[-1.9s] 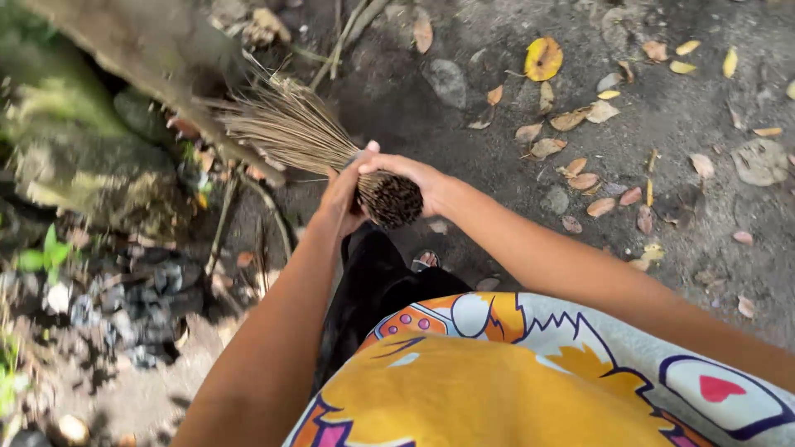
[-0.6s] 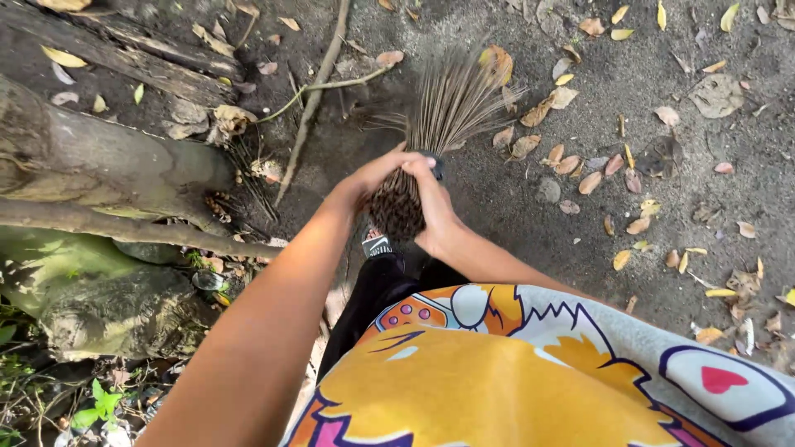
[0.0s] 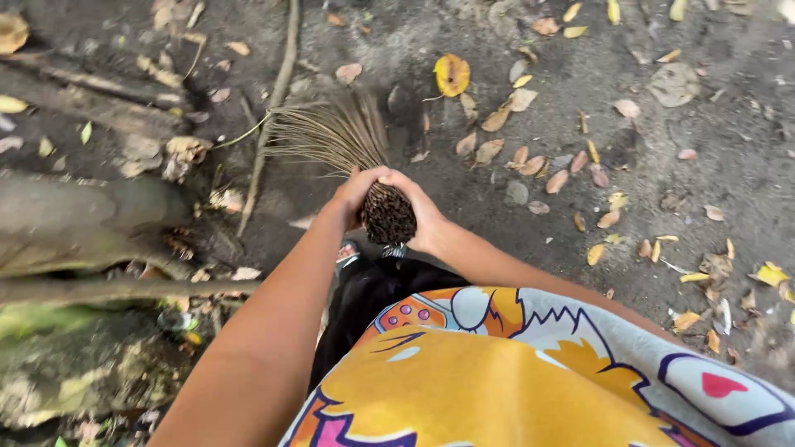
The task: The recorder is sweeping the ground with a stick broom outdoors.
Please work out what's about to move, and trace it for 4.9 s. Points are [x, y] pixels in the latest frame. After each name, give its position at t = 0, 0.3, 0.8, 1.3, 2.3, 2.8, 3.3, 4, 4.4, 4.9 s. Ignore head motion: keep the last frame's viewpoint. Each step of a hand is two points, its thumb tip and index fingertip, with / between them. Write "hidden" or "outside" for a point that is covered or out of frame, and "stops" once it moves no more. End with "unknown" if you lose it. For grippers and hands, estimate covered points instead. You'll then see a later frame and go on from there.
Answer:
stick broom: [358, 159] [446, 117] [177, 124] [264, 78] [200, 86] [272, 8] outside outside outside outside
thin pale twig: [352, 88] [394, 68] [419, 70] stops
round yellow-orange leaf: [452, 75] [451, 55] [467, 67] stops
left hand: [388, 172]/[355, 169] [444, 142]/[416, 130] [253, 127]/[204, 155] [281, 107]/[277, 108] [260, 98]/[261, 121] [280, 52]/[295, 59] outside/[197, 0] outside outside outside
right hand: [386, 177]/[374, 183] [438, 145]/[416, 150] [249, 129]/[249, 158] [255, 106]/[252, 124] [217, 87]/[213, 113] [250, 52]/[248, 70] outside/[149, 12] outside outside outside

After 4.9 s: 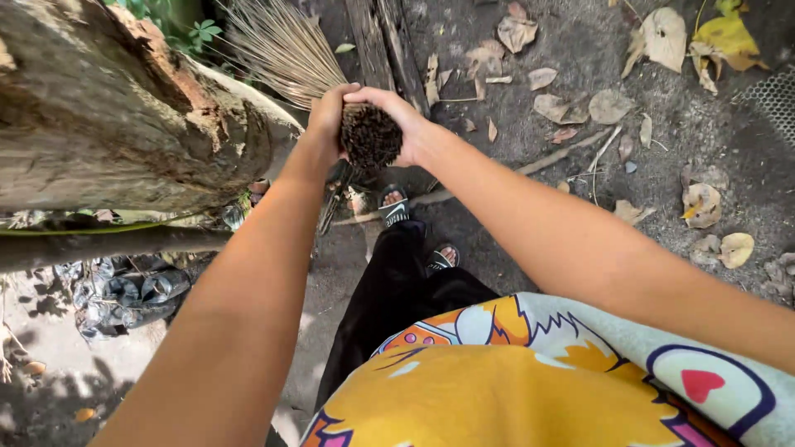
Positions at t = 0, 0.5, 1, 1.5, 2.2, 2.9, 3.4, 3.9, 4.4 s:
stick broom: [318, 87] [390, 137] [445, 235] [374, 207] [335, 207] [345, 203] [392, 251] [400, 264] [394, 228]
left hand: [352, 83]/[344, 101] [421, 162]/[416, 176] [473, 250]/[465, 259] [403, 225]/[406, 217] [362, 205]/[380, 218] [345, 227]/[342, 182] [417, 275]/[410, 284] [392, 281]/[406, 269] [426, 246]/[423, 259]
right hand: [351, 94]/[342, 117] [423, 161]/[394, 176] [472, 265]/[457, 273] [399, 246]/[389, 256] [353, 231]/[351, 242] [339, 259]/[353, 231] [405, 277]/[385, 269] [362, 303]/[379, 278] [404, 257]/[386, 253]

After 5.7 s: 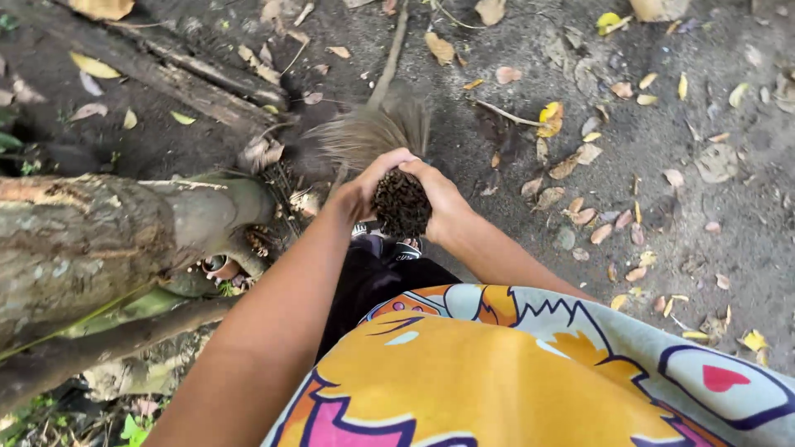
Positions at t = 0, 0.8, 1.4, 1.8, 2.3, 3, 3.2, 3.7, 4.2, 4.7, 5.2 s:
stick broom: [385, 151] [293, 181] [420, 191] [438, 210] [481, 186] [557, 218] [508, 216] [556, 220] [491, 254] [581, 230] [531, 244]
left hand: [415, 157]/[421, 179] [320, 171]/[333, 181] [431, 222]/[401, 188] [470, 217]/[443, 216] [516, 220]/[456, 182] [565, 258]/[522, 215] [554, 245]/[487, 215] [556, 251]/[525, 210] [550, 254]/[529, 265] [593, 264]/[555, 219] [560, 264]/[501, 237]
right hand: [405, 167]/[388, 176] [324, 183]/[322, 198] [414, 242]/[395, 250] [464, 237]/[458, 245] [498, 233]/[479, 245] [541, 258]/[524, 259] [562, 258]/[535, 275] [537, 261]/[521, 255] [560, 269]/[539, 287] [587, 274]/[556, 275] [569, 281]/[544, 287]

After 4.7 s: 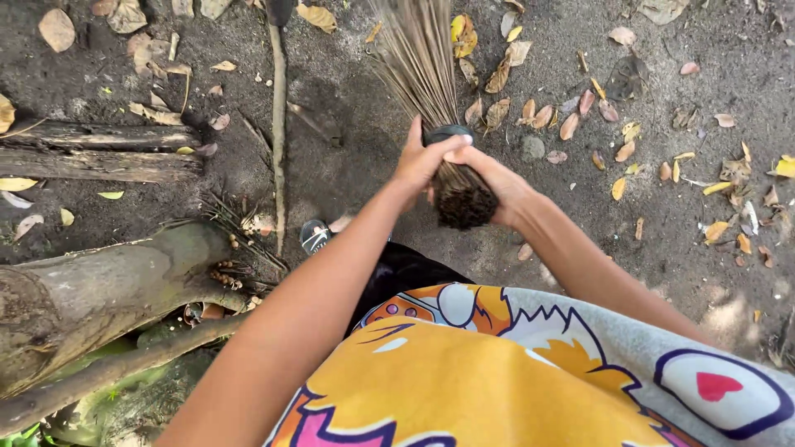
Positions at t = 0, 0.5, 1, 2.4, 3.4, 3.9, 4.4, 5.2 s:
stick broom: [437, 112] [407, 152] [424, 97] outside outside outside outside outside
broad cream dry leaf: [125, 15] [125, 15] [125, 15] [125, 15] outside outside outside outside
left hand: [463, 142]/[428, 116] [447, 161]/[396, 163] [449, 144]/[388, 118] outside outside outside outside/[198, 9] outside/[204, 28]
right hand: [453, 154]/[433, 171] [448, 172]/[431, 190] [439, 149]/[415, 167] outside outside outside/[32, 4] outside outside

